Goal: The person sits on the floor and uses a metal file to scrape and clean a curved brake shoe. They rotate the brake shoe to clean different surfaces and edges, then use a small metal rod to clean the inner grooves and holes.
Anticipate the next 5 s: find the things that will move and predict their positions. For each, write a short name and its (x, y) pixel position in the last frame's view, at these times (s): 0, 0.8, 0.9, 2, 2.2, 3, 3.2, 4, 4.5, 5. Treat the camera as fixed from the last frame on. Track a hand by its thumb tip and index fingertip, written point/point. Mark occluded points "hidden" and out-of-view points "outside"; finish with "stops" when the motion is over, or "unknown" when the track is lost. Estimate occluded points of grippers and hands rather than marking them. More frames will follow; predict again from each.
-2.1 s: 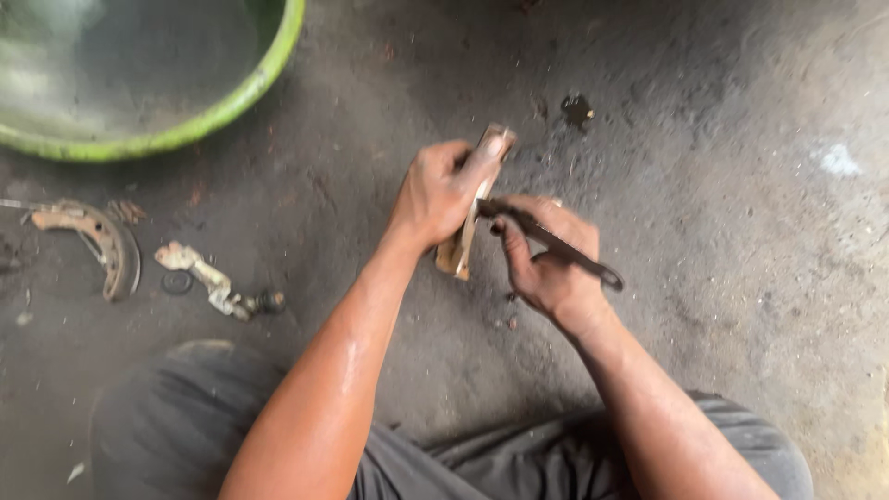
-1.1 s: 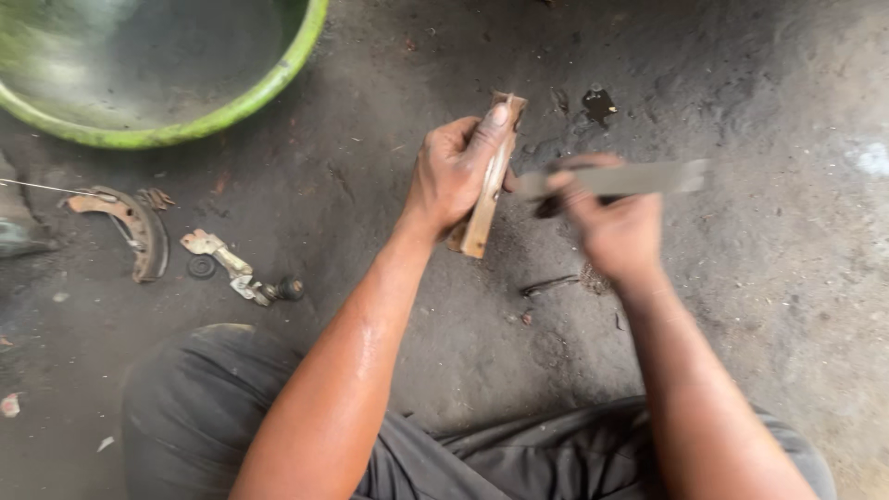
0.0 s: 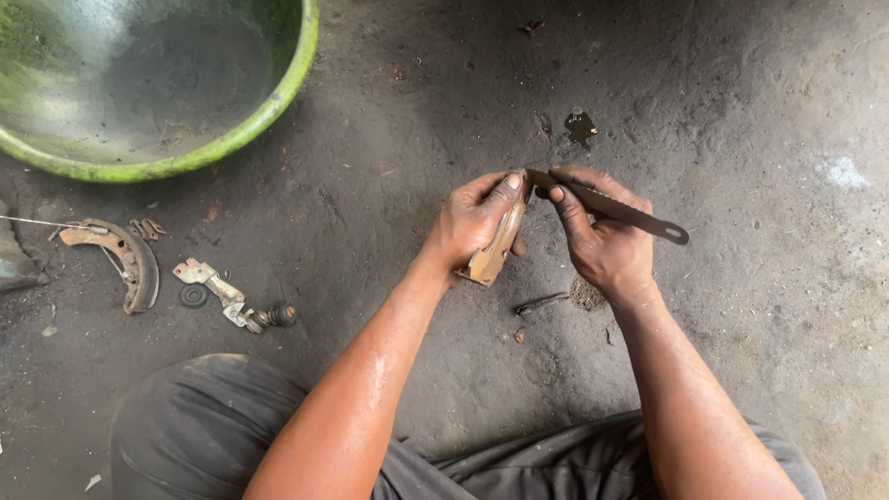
rusty curved brake shoe: (500, 233) (494, 226) (494, 226) (496, 230) (496, 230) (494, 251) (493, 255) (497, 256) (493, 249) (497, 233)
flat metal file blade: (608, 207) (594, 220) (595, 219) (606, 211) (607, 211) (633, 207) (606, 222) (622, 217) (598, 213) (628, 184)
left hand: (518, 178)/(529, 181) (518, 169)/(531, 184) (518, 169)/(530, 184) (523, 173)/(531, 182) (524, 175)/(527, 180) (530, 201)/(539, 204) (526, 202)/(518, 236) (525, 211)/(540, 210) (520, 210)/(532, 203) (514, 179)/(519, 205)
right hand: (552, 190)/(556, 172) (549, 192)/(551, 176) (549, 192)/(551, 175) (549, 194)/(550, 180) (550, 190)/(552, 175) (568, 222)/(562, 207) (547, 240)/(541, 224) (557, 232)/(553, 217) (540, 236)/(547, 232) (573, 188)/(573, 173)

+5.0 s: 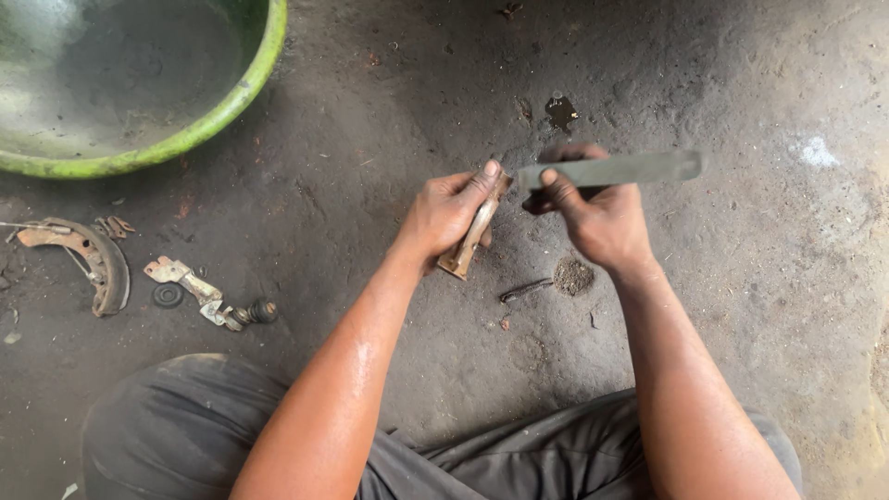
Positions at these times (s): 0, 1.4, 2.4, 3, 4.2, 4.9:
rusty curved brake shoe: (478, 224) (431, 182) (471, 209) (470, 216) (467, 208) (436, 185)
flat metal file blade: (606, 171) (616, 136) (569, 194) (568, 194) (630, 172) (529, 194)
left hand: (493, 169)/(500, 195) (398, 129)/(456, 130) (468, 159)/(495, 167) (467, 161)/(504, 161) (464, 156)/(498, 151) (426, 137)/(458, 123)
right hand: (552, 176)/(552, 161) (594, 158)/(583, 142) (519, 184)/(522, 170) (514, 186)/(520, 176) (573, 156)/(565, 145) (521, 223)/(513, 159)

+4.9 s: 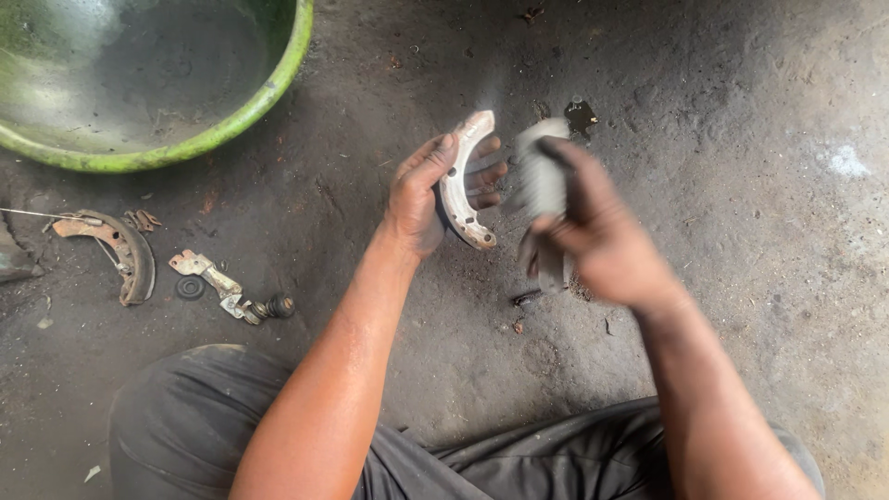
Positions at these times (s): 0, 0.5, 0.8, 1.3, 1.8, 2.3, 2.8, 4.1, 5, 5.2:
rusty curved brake shoe: (453, 183) (471, 181) (468, 185) (453, 188) (458, 188) (466, 194) (466, 191) (470, 207) (455, 193) (465, 202)
flat metal file blade: (546, 194) (511, 238) (515, 241) (476, 242) (469, 231) (469, 230) (468, 229) hidden (575, 178) (529, 208)
left hand: (444, 136)/(476, 122) (455, 139)/(493, 129) (458, 141)/(491, 136) (448, 134)/(488, 130) (460, 143)/(490, 148) (464, 147)/(490, 150) (460, 149)/(493, 156) (480, 157)/(511, 160) (453, 138)/(488, 120) (467, 155)/(497, 126)
right hand: (537, 223)/(531, 159) (482, 248)/(478, 207) (482, 255)/(475, 213) (473, 252)/(470, 223) (478, 242)/(478, 208) (479, 256)/(471, 221) (477, 266)/(470, 224) (501, 233)/(488, 202) (563, 199)/(568, 166) (534, 217)/(536, 208)

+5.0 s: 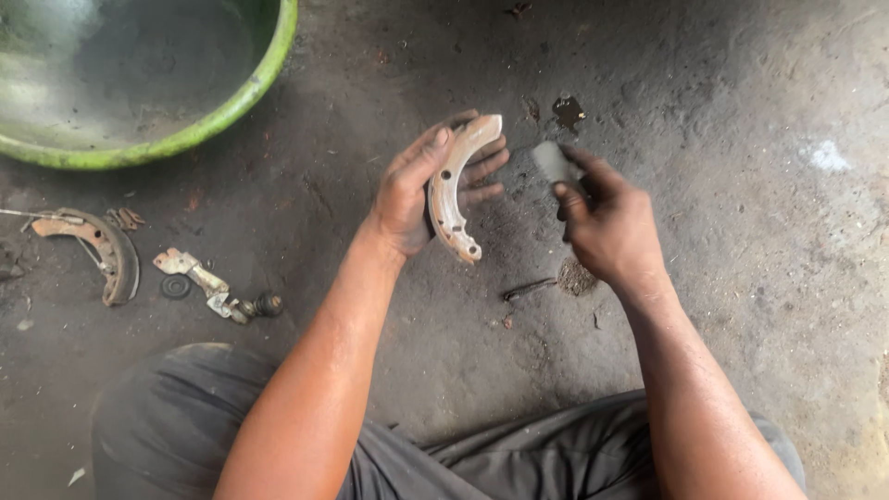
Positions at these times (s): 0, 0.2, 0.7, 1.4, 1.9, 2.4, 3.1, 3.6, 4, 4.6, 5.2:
rusty curved brake shoe: (443, 189) (454, 197) (463, 210) (449, 207) (462, 216) (460, 202) (451, 188) (447, 190) (461, 208) (469, 203) (468, 202)
flat metal file blade: (563, 174) (517, 203) (501, 221) (478, 246) (825, 157) (528, 176) (870, 175) (469, 235) (479, 236) (487, 228) (489, 223)
left hand: (440, 133)/(476, 115) (455, 150)/(485, 122) (460, 144)/(515, 151) (452, 138)/(509, 132) (455, 161)/(489, 160) (447, 147)/(484, 144) (430, 135)/(467, 140) (426, 129)/(457, 123) (459, 149)/(476, 140) stops
right hand: (551, 195)/(556, 161) (523, 213)/(525, 203) (498, 211)/(493, 206) (480, 232)/(475, 226) (830, 150)/outside (530, 197)/(536, 134) outside (472, 256)/(469, 204) (481, 242)/(486, 210) (481, 234)/(488, 210) (479, 233)/(480, 207)

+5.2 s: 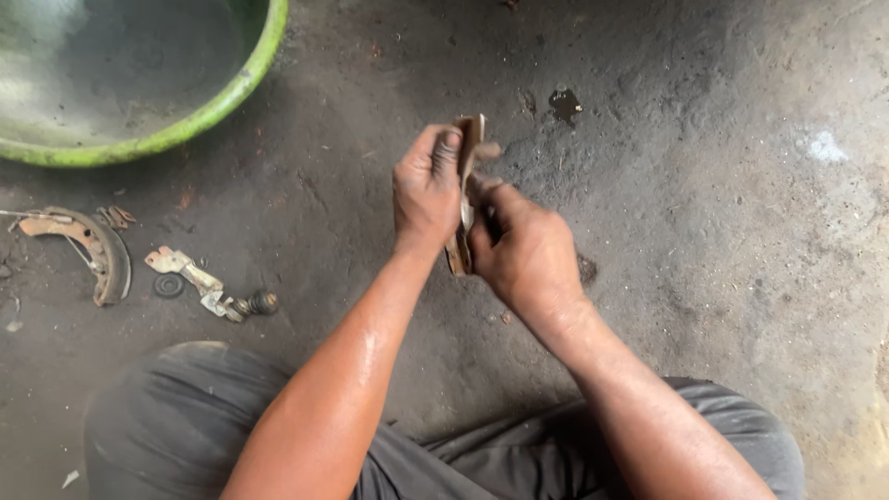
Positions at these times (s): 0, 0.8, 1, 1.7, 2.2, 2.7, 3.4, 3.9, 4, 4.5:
rusty curved brake shoe: (465, 196) (459, 196) (448, 187) (464, 199) (466, 203) (465, 200) (468, 202) (465, 202) (466, 205) (473, 200)
flat metal file blade: (486, 217) (482, 218) (478, 222) (561, 200) (563, 199) (556, 210) (562, 208) (563, 202) stops
left hand: (452, 135)/(472, 135) (447, 129)/(469, 133) (430, 121)/(460, 122) (474, 139)/(490, 160) (472, 144)/(489, 171) (474, 138)/(489, 161) (475, 149)/(489, 175) (475, 145)/(487, 170) (475, 143)/(482, 165) (475, 144)/(473, 175)
right hand: (476, 226)/(477, 200) (475, 218)/(475, 196) (485, 215)/(479, 193) (494, 197)/(493, 188) (495, 201)/(488, 197) (490, 203)/(485, 187) (495, 203)/(494, 203) (492, 202)/(486, 187) (498, 193)/(491, 180) (499, 191)/(496, 191)

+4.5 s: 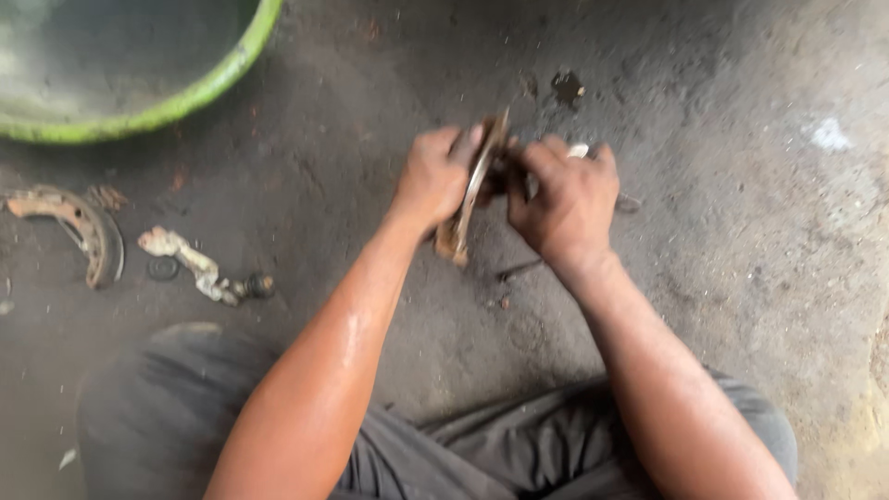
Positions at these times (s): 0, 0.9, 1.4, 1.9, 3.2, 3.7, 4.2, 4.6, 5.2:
rusty curved brake shoe: (472, 189) (471, 194) (478, 185) (437, 161) (455, 198) (455, 199) (451, 207) (438, 207) (448, 191)
flat metal file blade: (565, 185) (571, 183) (574, 182) (556, 213) (558, 228) stops
small dark metal rod: (521, 268) (521, 268) (521, 268) (521, 268) (481, 200) (481, 202) (467, 217) (455, 228) hidden
left hand: (475, 132)/(473, 164) (476, 137)/(479, 165) (478, 131)/(482, 160) (409, 92)/(447, 88) (487, 139)/(487, 161) (490, 144)/(487, 159) (486, 156)/(481, 167) (478, 156)/(476, 167) (480, 147)/(481, 158)
right hand: (499, 180)/(496, 180) (507, 184)/(502, 172) (508, 180)/(498, 182) (536, 263)/(516, 245) (486, 202)/(480, 182) (489, 208)/(466, 186) (496, 213)/(469, 196) (471, 228)/(438, 192) (491, 208)/(462, 187)

